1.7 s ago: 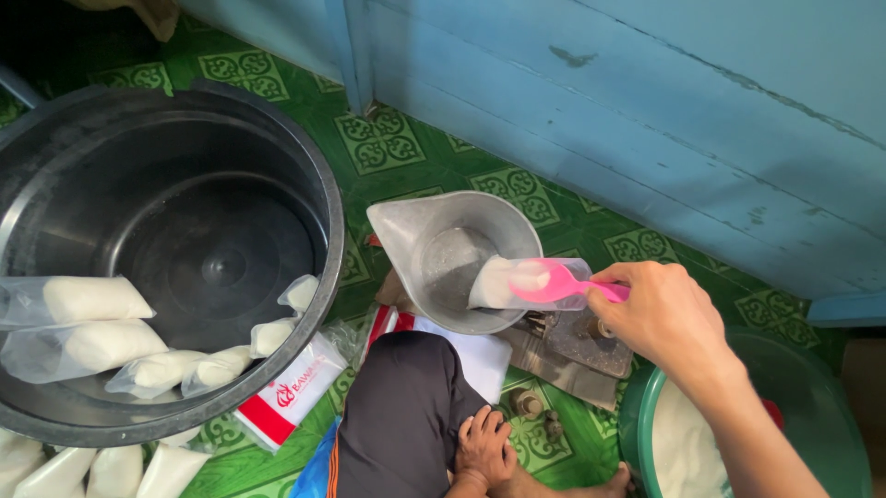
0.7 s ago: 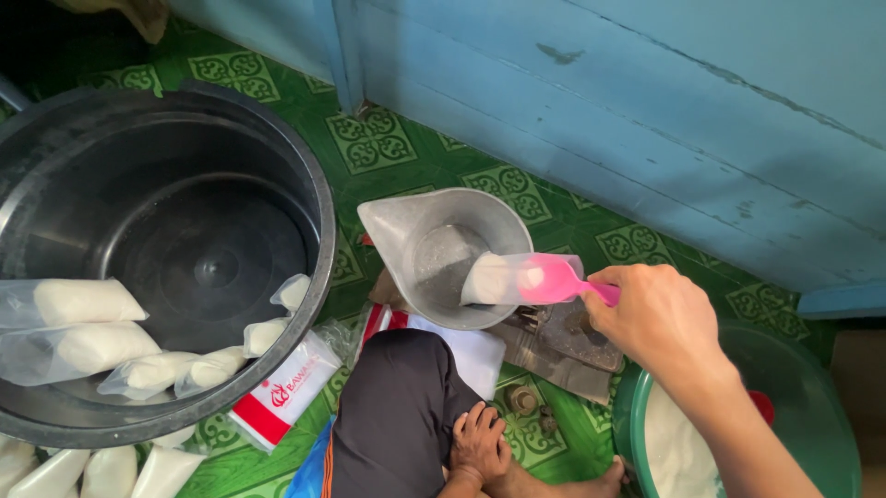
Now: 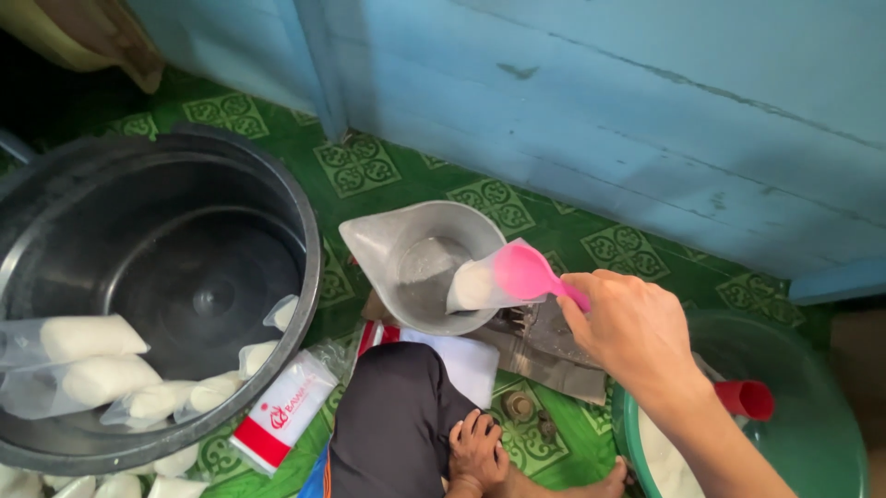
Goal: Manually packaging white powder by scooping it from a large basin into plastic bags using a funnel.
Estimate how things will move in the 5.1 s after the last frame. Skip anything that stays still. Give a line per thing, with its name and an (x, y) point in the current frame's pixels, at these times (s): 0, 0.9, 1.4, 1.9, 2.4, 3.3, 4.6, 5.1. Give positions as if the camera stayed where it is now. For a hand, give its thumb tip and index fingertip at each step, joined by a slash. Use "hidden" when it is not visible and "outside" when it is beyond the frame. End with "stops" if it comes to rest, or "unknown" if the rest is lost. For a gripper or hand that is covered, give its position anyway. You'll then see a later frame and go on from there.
pink plastic spoon: (536, 277) (767, 395) (779, 475) (734, 462) (719, 439) (748, 440) (780, 447) (766, 411)
left hand: (501, 448)/(499, 431) (508, 452)/(507, 436) (520, 460)/(518, 444) (521, 460)/(519, 445) (520, 461)/(518, 445) stops
right hand: (568, 302)/(571, 284) (800, 446)/(806, 425) outside outside/(728, 487) (715, 483)/(715, 456) (755, 487)/(736, 472) outside/(810, 481) (815, 458)/(813, 425)

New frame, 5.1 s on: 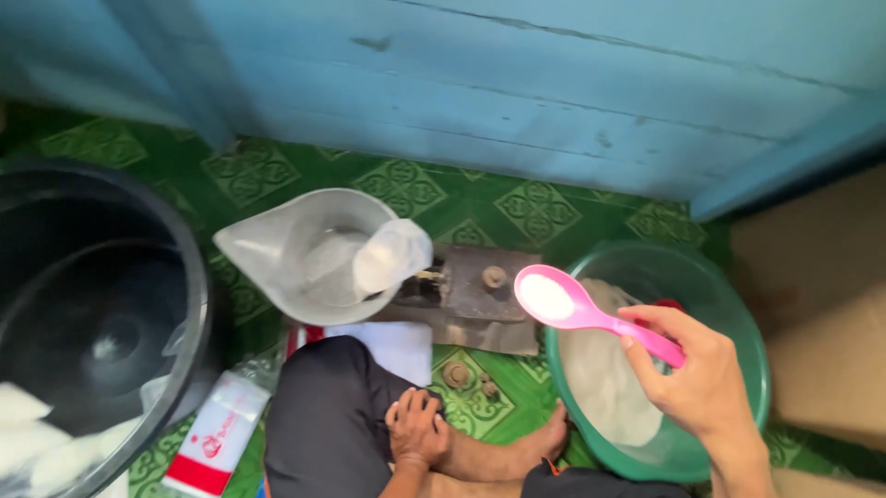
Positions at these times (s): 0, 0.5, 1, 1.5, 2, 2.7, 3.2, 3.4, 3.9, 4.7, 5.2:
pink plastic spoon: (590, 314) (467, 265) (403, 245) (372, 242) (369, 246) (365, 248) (359, 251) (361, 252) (386, 247) (654, 321) (629, 377)
right hand: (629, 345)/(626, 316) (504, 280)/(503, 260) (431, 251)/(441, 239) (397, 249)/(410, 243) (392, 250)/(407, 245) (386, 253)/(399, 242) (377, 260)/(390, 247) (383, 261)/(392, 252) (412, 266)/(418, 248) (663, 365)/(673, 347) (634, 415)/(636, 395)

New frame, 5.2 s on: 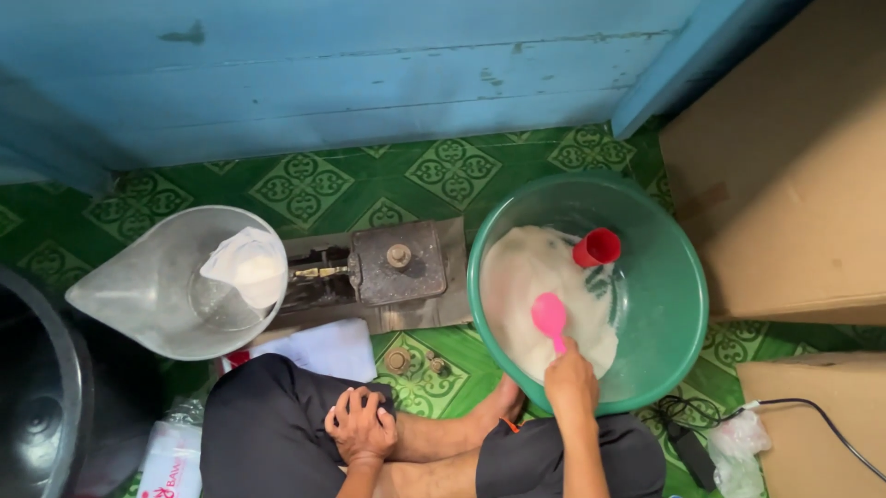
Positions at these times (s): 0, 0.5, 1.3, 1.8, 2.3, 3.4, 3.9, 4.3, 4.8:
pink plastic spoon: (554, 325) (534, 299) (538, 304) (532, 303) (541, 309) (438, 292) (273, 279) (220, 276) (194, 277)
right hand: (561, 362)/(564, 341) (535, 337)/(537, 315) (543, 344)/(543, 327) (546, 339)/(538, 335) (547, 342)/(553, 327) (476, 318)/(477, 291) (302, 290)/(311, 260) (236, 283)/(262, 260) (203, 285)/(241, 265)

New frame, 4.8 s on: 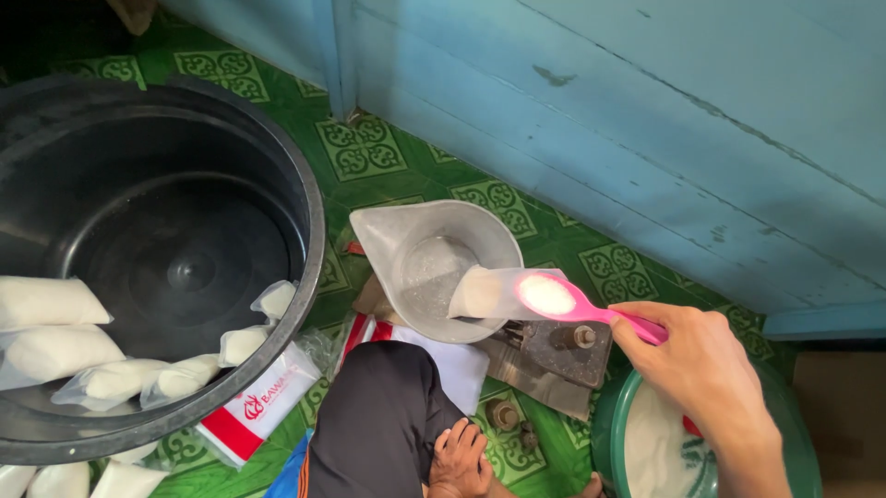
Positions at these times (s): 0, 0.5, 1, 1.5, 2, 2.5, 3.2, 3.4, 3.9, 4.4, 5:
pink plastic spoon: (583, 307) (581, 305) (585, 306) (571, 303) (556, 300) (535, 297) (594, 313) (653, 332) (766, 437) (712, 464) (671, 423)
left hand: (486, 460)/(484, 439) (485, 459)/(483, 438) (484, 459)/(484, 438) (484, 460)/(484, 439) (485, 460)/(484, 438) (484, 458)/(484, 437) (487, 455)/(487, 435) (490, 457)/(490, 436) (497, 463)/(498, 442) (503, 463)/(502, 452) (506, 464)/(502, 454)
right hand: (622, 330)/(625, 321) (624, 328)/(621, 318) (624, 330)/(624, 317) (605, 327)/(607, 309) (587, 324)/(584, 301) (563, 320)/(560, 296) (626, 348)/(627, 320) (690, 377)/(690, 347) (788, 487)/(789, 466) outside/(717, 486) (665, 473)/(669, 441)

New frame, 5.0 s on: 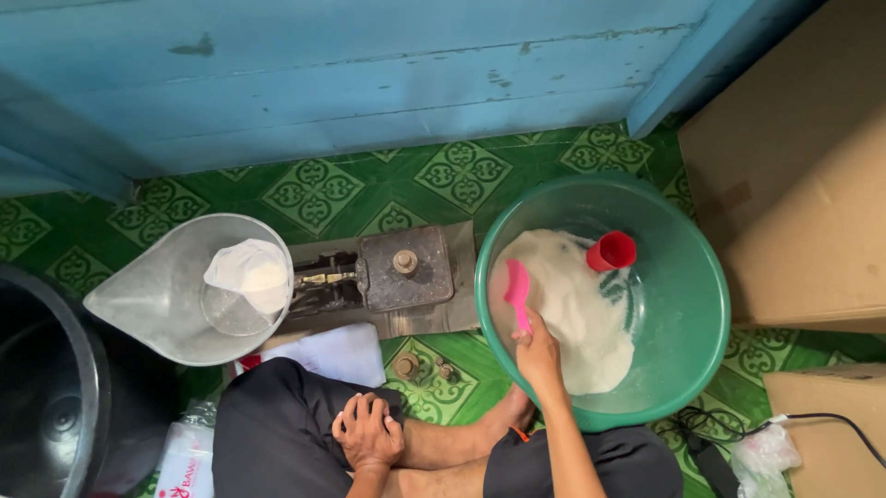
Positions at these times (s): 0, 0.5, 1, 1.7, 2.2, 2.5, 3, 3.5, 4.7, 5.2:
pink plastic spoon: (519, 295) (538, 290) (538, 290) (480, 274) (341, 280) (265, 279) (224, 278) (191, 283) (193, 290) (224, 275)
right hand: (530, 342)/(526, 311) (543, 336)/(543, 315) (541, 333)/(543, 317) (519, 303)/(516, 279) (377, 290)/(371, 268) (293, 286)/(296, 267) (244, 281)/(257, 262) (204, 283)/(226, 268) (207, 297)/(228, 275) (243, 291)/(267, 263)

